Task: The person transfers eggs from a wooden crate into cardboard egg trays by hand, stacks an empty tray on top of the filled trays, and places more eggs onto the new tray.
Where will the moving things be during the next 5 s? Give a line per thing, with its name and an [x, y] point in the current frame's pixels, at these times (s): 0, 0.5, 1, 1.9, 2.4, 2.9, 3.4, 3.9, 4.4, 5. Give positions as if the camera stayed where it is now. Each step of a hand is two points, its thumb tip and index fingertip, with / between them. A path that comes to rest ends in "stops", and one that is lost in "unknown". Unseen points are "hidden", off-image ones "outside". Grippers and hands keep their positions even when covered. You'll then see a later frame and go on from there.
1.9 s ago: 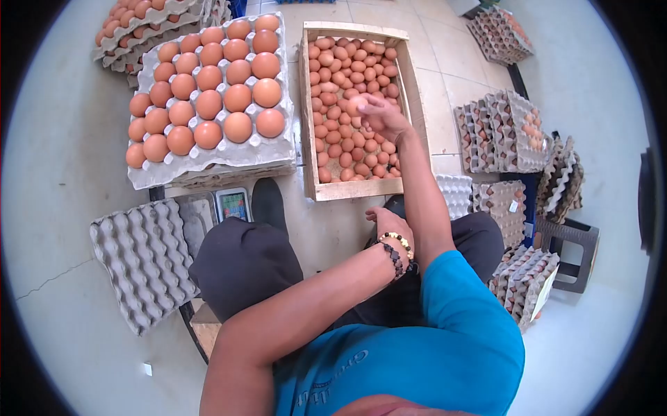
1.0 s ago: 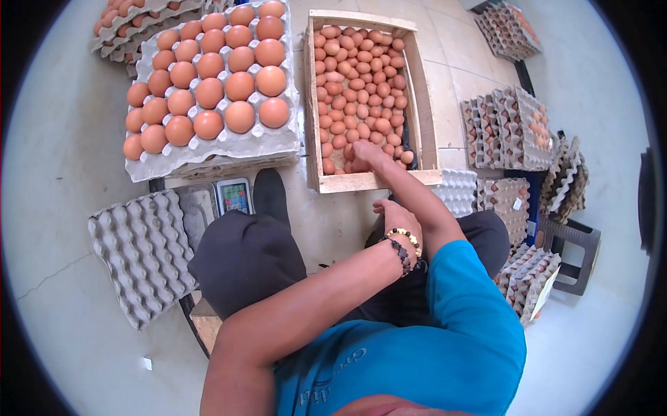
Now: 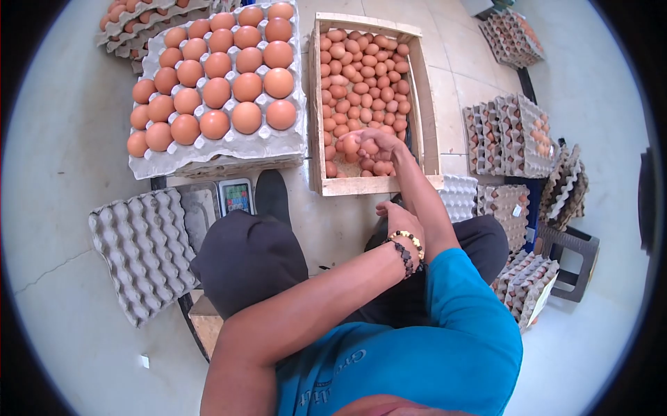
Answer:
brown egg: [351, 145] [355, 88] [229, 17] [149, 66] stops
brown egg: hidden hidden hidden hidden hidden [334, 156] [365, 114] [363, 113] [432, 110] [501, 295]
brown egg: hidden hidden hidden hidden hidden hidden [375, 136] [367, 133] [442, 137] [493, 310]
left hand: [402, 234]/[397, 223] [406, 235]/[399, 221] [418, 231]/[410, 218] [413, 235]/[407, 219] [390, 242]/[382, 225] [395, 235]/[387, 223] [405, 240]/[398, 228] [399, 241]/[392, 226] [398, 246]/[394, 232] [400, 234]/[392, 215]
right hand: [356, 139]/[343, 139] [366, 103]/[351, 76] [220, 24]/[224, 16] [361, 49]/[360, 50] [332, 175]/[330, 169] [334, 155]/[330, 153] [378, 106]/[357, 112] [375, 104]/[354, 108] [448, 102]/[425, 96] [512, 296]/[502, 292]

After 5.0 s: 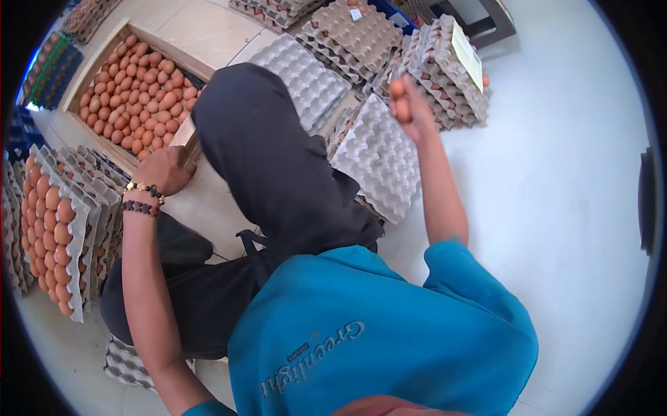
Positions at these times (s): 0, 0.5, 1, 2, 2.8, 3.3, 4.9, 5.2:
brown egg: [397, 88] [374, 144] stops
brown egg: [402, 109] [397, 133] [392, 151] hidden hidden hidden hidden [384, 155]
brown egg: hidden hidden hidden hidden [128, 110] [118, 118] [27, 259] [27, 259]
brown egg: hidden hidden hidden hidden hidden [129, 121] hidden [45, 114]
left hand: [191, 165]/[178, 159] [188, 168]/[186, 158] [190, 170]/[190, 159] [196, 179]/[194, 179] [210, 182]/[199, 176] [210, 180]/[203, 173] unknown
right hand: [405, 77]/[392, 85] [375, 145]/[384, 136] [397, 148]/[390, 144] [157, 83]/[150, 76] [122, 118]/[125, 108] [114, 118]/[114, 120] unknown

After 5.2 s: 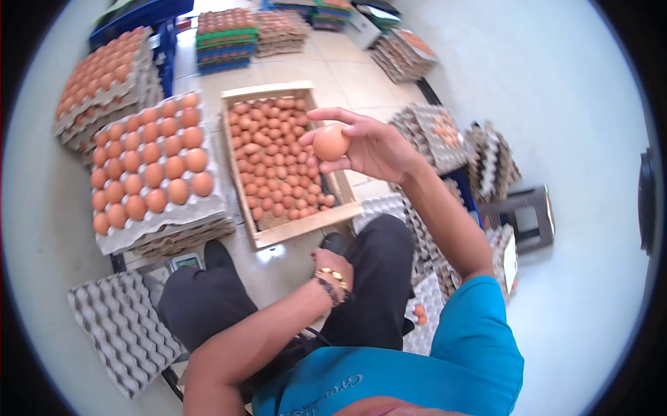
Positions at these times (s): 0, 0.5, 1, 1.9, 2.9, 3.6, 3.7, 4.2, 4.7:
brown egg: [330, 142] [413, 218] [364, 206] [465, 277] [428, 302] stops
empty grey cardboard egg tray: [379, 212] [379, 212] [379, 212] [379, 212] [379, 212] [379, 212] [379, 212] [384, 233] [401, 226]
left hand: [341, 274]/[336, 272] [332, 253]/[321, 239] [373, 207]/[373, 208] [374, 222]/[381, 203] [323, 273]/[319, 261] [283, 275]/[275, 259] [281, 275]/[273, 259] [296, 267]/[292, 259] [300, 267]/[293, 250]
right hand: [348, 126]/[313, 121] [398, 226]/[407, 208] [366, 218]/[368, 188] [475, 275]/[473, 266] [370, 243]/[381, 232] [335, 178]/[340, 167] [365, 190]/[381, 182] [355, 253]/[387, 240] [406, 243]/[417, 235]

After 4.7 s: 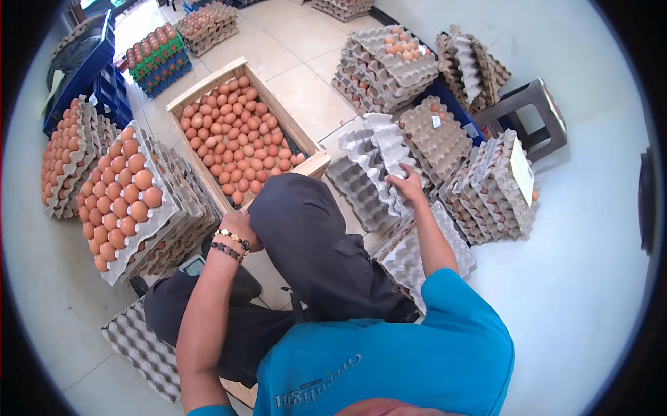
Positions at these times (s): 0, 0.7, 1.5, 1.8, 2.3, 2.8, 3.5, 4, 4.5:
empty grey cardboard egg tray: [381, 161] [392, 119] [385, 124] [400, 92] [355, 37] [287, 16] [273, 64] [287, 44] [371, 56]
left hand: [265, 237]/[257, 223] [264, 229]/[258, 215] [257, 230]/[248, 222] [264, 232]/[254, 219] [273, 230]/[261, 219] [271, 235]/[257, 219] [258, 242]/[244, 233] [245, 196]/[244, 192] [223, 187]/[222, 178]
right hand: [387, 178]/[402, 165] [376, 183]/[405, 147] [410, 171]/[395, 142] [424, 169]/[410, 126] [413, 137]/[395, 80] [329, 97]/[311, 63] [309, 112]/[302, 102] [346, 77]/[318, 60] [362, 107]/[372, 96]

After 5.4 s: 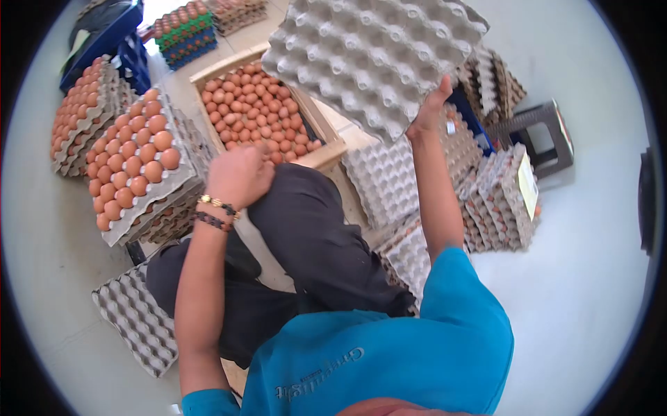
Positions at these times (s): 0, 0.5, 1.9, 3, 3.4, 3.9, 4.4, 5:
empty grey cardboard egg tray: [373, 57] outside [98, 149] [130, 165] [134, 162] stops
left hand: [267, 165]/[261, 158] [286, 191]/[290, 183] [316, 190]/[313, 180] [320, 186]/[317, 177] [316, 194]/[314, 185] [300, 208]/[300, 201] [284, 211]/[279, 209] [290, 209]/[283, 204]
right hand: [449, 75]/[411, 53] outside [105, 201]/[101, 153] [118, 183]/[105, 150] [105, 174]/[96, 142] [279, 143]/[285, 134] [214, 118]/[219, 94] [209, 120]/[209, 97]

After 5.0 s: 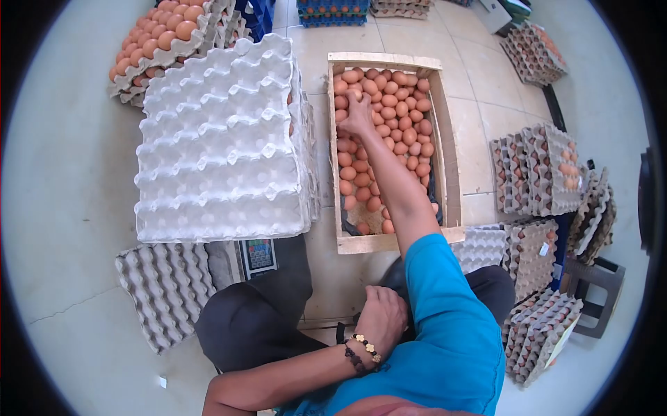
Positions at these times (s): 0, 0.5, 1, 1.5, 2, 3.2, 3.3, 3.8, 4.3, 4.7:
handful of three brown eggs: hidden [352, 99] [353, 99] [353, 99] [354, 100] [350, 106] [351, 106] [351, 110] [385, 114] [434, 224]
left hand: [393, 312]/[388, 299] [381, 321]/[374, 308] [377, 321]/[369, 307] [370, 321]/[376, 305] [370, 325]/[380, 306] [375, 326]/[389, 304] [374, 326]/[389, 304] [378, 321]/[388, 302] [394, 313]/[394, 292] [405, 249]/[420, 206]
right hand: [334, 120]/[346, 92] [339, 94]/[358, 87] [341, 93]/[362, 89] [339, 95]/[361, 94] [339, 96]/[361, 93] [341, 97]/[348, 92] [341, 97]/[348, 93] [341, 98]/[347, 94] [387, 105]/[387, 98] [442, 210]/[426, 193]

